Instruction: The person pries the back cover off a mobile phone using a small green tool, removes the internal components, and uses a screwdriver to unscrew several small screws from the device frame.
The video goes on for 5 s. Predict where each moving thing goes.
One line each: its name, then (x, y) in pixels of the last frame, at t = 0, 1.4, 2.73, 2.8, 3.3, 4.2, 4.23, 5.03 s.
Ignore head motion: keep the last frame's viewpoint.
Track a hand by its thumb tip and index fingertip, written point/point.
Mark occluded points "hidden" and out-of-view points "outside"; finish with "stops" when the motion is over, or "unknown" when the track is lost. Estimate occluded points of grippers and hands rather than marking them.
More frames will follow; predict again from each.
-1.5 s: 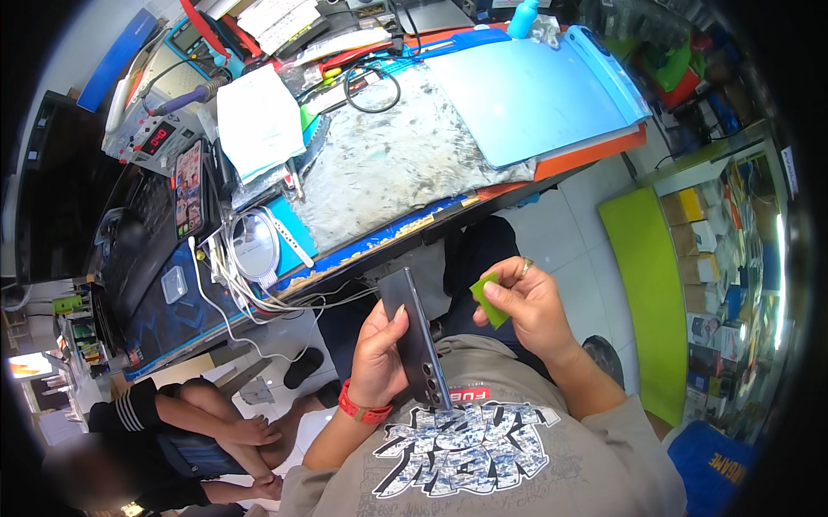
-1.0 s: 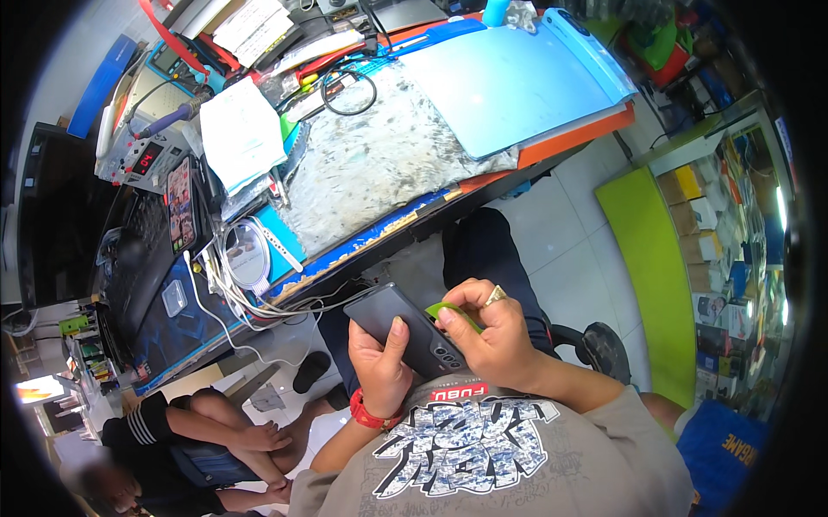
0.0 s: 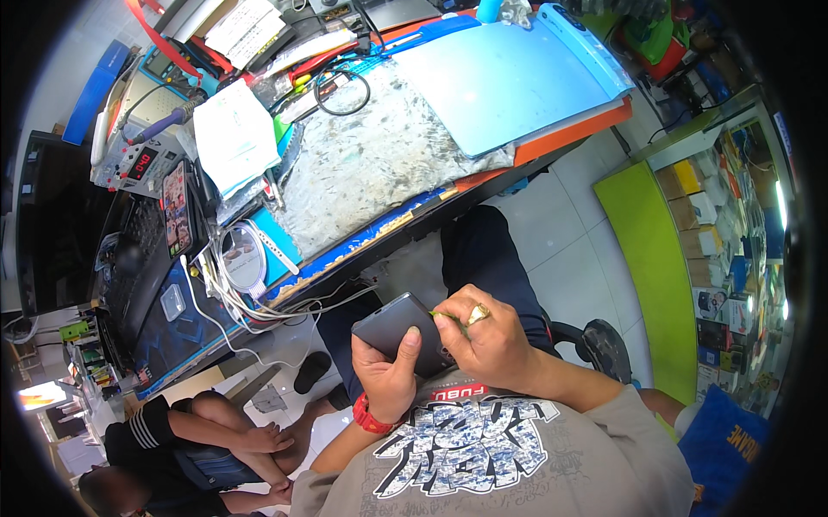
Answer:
dark grey smartphone: (402, 335) (422, 353) (433, 354) stops
small green pry card: (437, 317) (461, 345) (473, 326) (473, 326) (465, 332) (459, 326) (459, 326) (458, 319)
grey phone back cover: (402, 335) (422, 353) (433, 354) stops
left hand: (412, 334)/(387, 313) (428, 345)/(395, 325) (438, 331)/(425, 316) (438, 332)/(424, 315) (430, 331)/(418, 319) (430, 328)/(420, 320) (430, 328)/(420, 321) (439, 328)/(424, 321)
right hand: (439, 322)/(442, 316) (455, 335)/(455, 333) (462, 331)/(466, 329) (462, 331)/(465, 329) (454, 338)/(455, 341) (457, 339)/(467, 337) (457, 339)/(467, 336) (458, 324)/(459, 327)

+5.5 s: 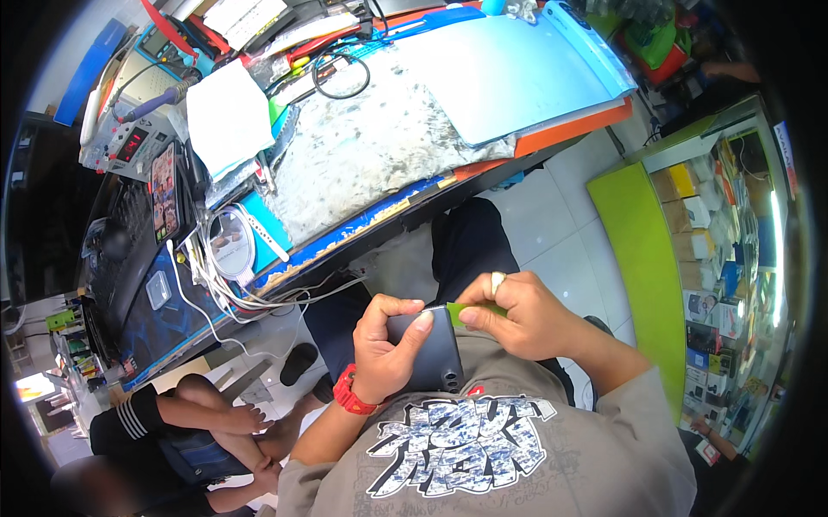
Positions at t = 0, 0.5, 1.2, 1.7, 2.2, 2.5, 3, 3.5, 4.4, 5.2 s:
dark grey smartphone: (428, 350) (434, 352) (433, 351) (441, 356) (439, 356) (444, 358) (451, 352) (442, 361) (449, 375) (400, 365)
small green pry card: (463, 311) (454, 310) (455, 307) (453, 314) (463, 312) (467, 313) (473, 314) (479, 316) (458, 338) (462, 371)
grey phone back cover: (428, 350) (434, 352) (433, 351) (441, 356) (439, 356) (444, 358) (451, 352) (442, 361) (449, 375) (400, 365)
left hand: (430, 320)/(417, 310) (440, 321)/(425, 311) (443, 319)/(425, 308) (450, 325)/(435, 312) (378, 322)/(474, 314) (381, 321)/(486, 325) (389, 299)/(499, 323) (407, 307)/(484, 350) (437, 342)/(491, 374) (383, 323)/(388, 339)
right hand: (461, 315)/(462, 309) (464, 316)/(466, 313) (460, 310)/(461, 310) (464, 317)/(465, 313) (476, 312)/(475, 306) (485, 319)/(478, 313) (479, 314)/(468, 299) (469, 331)/(471, 324) (477, 329)/(465, 329) (450, 379)/(452, 374)

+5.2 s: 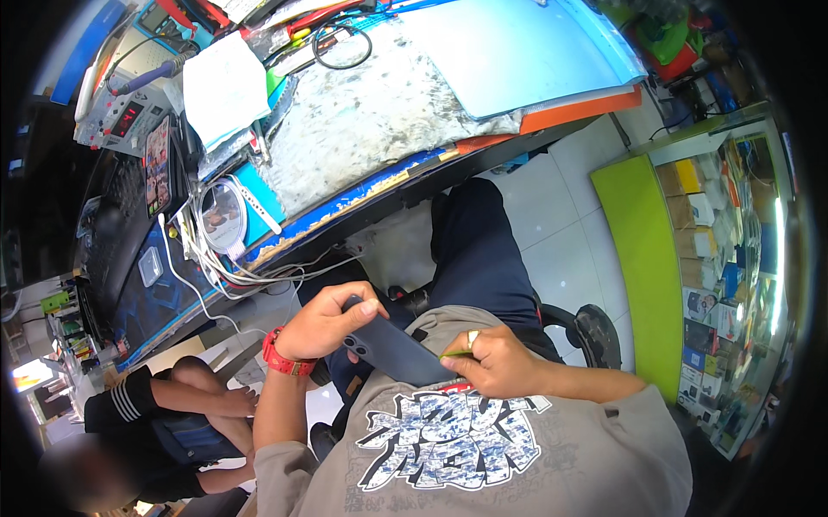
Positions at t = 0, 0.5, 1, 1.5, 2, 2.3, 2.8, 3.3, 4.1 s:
dark grey smartphone: (395, 346) (417, 348) (426, 348) (425, 330) (440, 340) (440, 342) (434, 331) (438, 335) (417, 319)
small green pry card: (458, 355) (452, 329) (444, 298) (448, 283) (459, 287) (457, 291) (466, 269) (478, 275) (494, 232)
grey phone back cover: (395, 346) (417, 348) (426, 348) (425, 330) (440, 340) (440, 342) (434, 331) (438, 335) (417, 319)
left hand: (378, 301)/(383, 319) (401, 274)/(405, 317) (424, 276)/(428, 307) (394, 272)/(416, 279) (421, 280)/(435, 298) (423, 281)/(434, 303) (361, 288)/(463, 287) (364, 310)/(472, 308) (339, 265)/(448, 281)
right hand: (446, 363)/(447, 358) (445, 344)/(448, 343) (432, 311)/(446, 319) (444, 290)/(449, 301) (453, 291)/(455, 297) (453, 292)/(451, 293) (463, 276)/(462, 281) (471, 288)/(476, 292) (494, 219)/(493, 215)

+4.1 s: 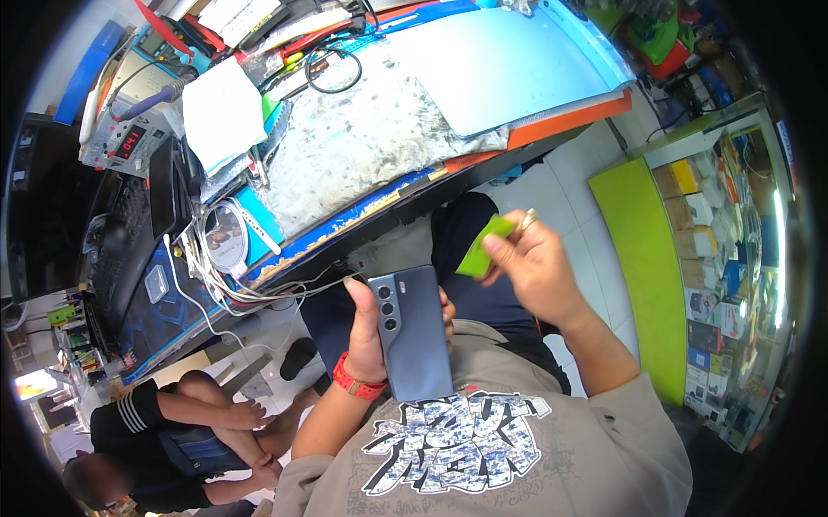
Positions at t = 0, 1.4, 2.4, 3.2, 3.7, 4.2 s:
dark grey smartphone: (411, 333) (339, 154) (311, 151) (317, 149) stops
small green pry card: (485, 247) (472, 82) hidden (463, 82) (474, 101) (482, 109)
grey phone back cover: (411, 333) (333, 127) (322, 130) stops
left hand: (336, 283)/(441, 296) (278, 103)/(368, 101) (326, 138)/(293, 113) (325, 134)/(300, 115) stops
right hand: (484, 235)/(483, 230) (392, 131)/(383, 119) (419, 101)/(431, 76) (468, 114)/(466, 85) (495, 140)/(458, 72) (494, 130)/(471, 87)

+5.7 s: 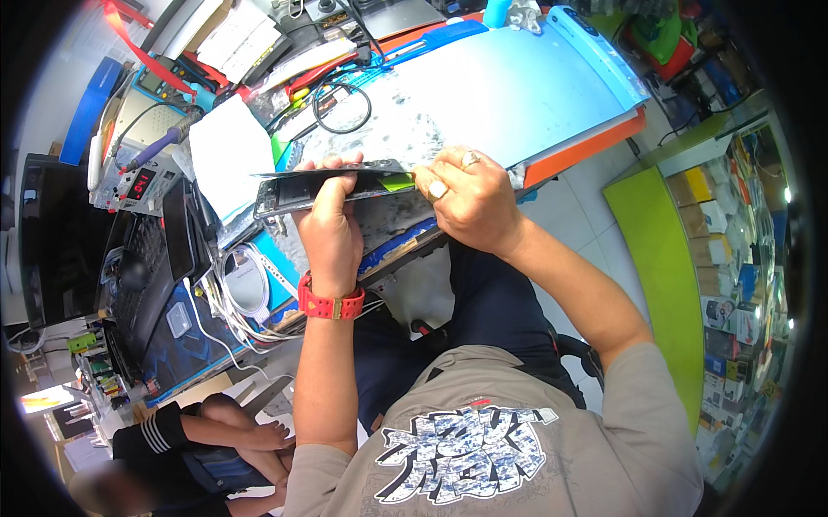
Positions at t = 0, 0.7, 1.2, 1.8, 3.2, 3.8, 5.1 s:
small green pry card: (399, 182) (411, 175) (406, 175) (414, 186) (359, 141) (386, 133) (375, 121)
grey phone back cover: (333, 168) (329, 167) (329, 168) (326, 166) (317, 162) (325, 158) (318, 151)
left hand: (338, 177)/(318, 158) (336, 175)/(321, 156) (331, 172)/(330, 155) (322, 172)/(335, 156) (322, 167)/(336, 156) (321, 165)/(329, 154) (310, 167)/(320, 152)
right hand: (429, 185)/(426, 178) (439, 182)/(433, 168) (425, 181)/(425, 174) (440, 193)/(427, 176) (385, 162)/(384, 156) (404, 165)/(402, 149) (393, 141)/(394, 136)

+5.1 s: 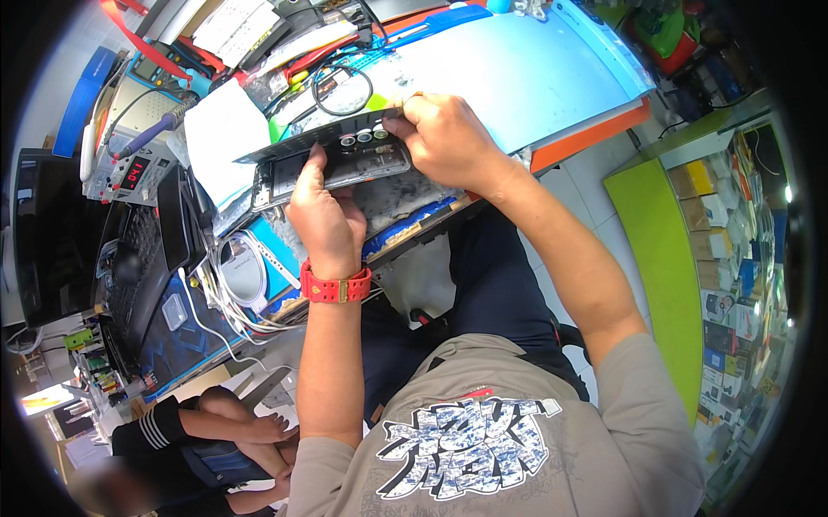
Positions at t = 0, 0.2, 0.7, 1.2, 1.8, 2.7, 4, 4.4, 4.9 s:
dark grey smartphone: (331, 169) (327, 172) (332, 171) (336, 172) (338, 168) (341, 195) (342, 200) (341, 176) (329, 176)
grey phone back cover: (318, 134) (316, 137) (321, 127) (331, 120) (345, 95) (395, 136) (407, 157) (405, 131) (403, 132)
left hand: (310, 150)/(320, 135) (302, 150)/(313, 134) (310, 148)/(325, 129) (315, 149)/(328, 136) (318, 152)/(324, 130) (339, 172)/(332, 144) (348, 175)/(342, 152) (342, 146)/(335, 126) (323, 148)/(328, 131)
right hand: (396, 124)/(396, 119) (389, 132)/(385, 124) (391, 119)/(391, 114) (371, 134)/(368, 117) (379, 106)/(380, 105) (383, 131)/(372, 125) (397, 146)/(387, 143) (375, 111)/(370, 102) (380, 108)/(369, 99)

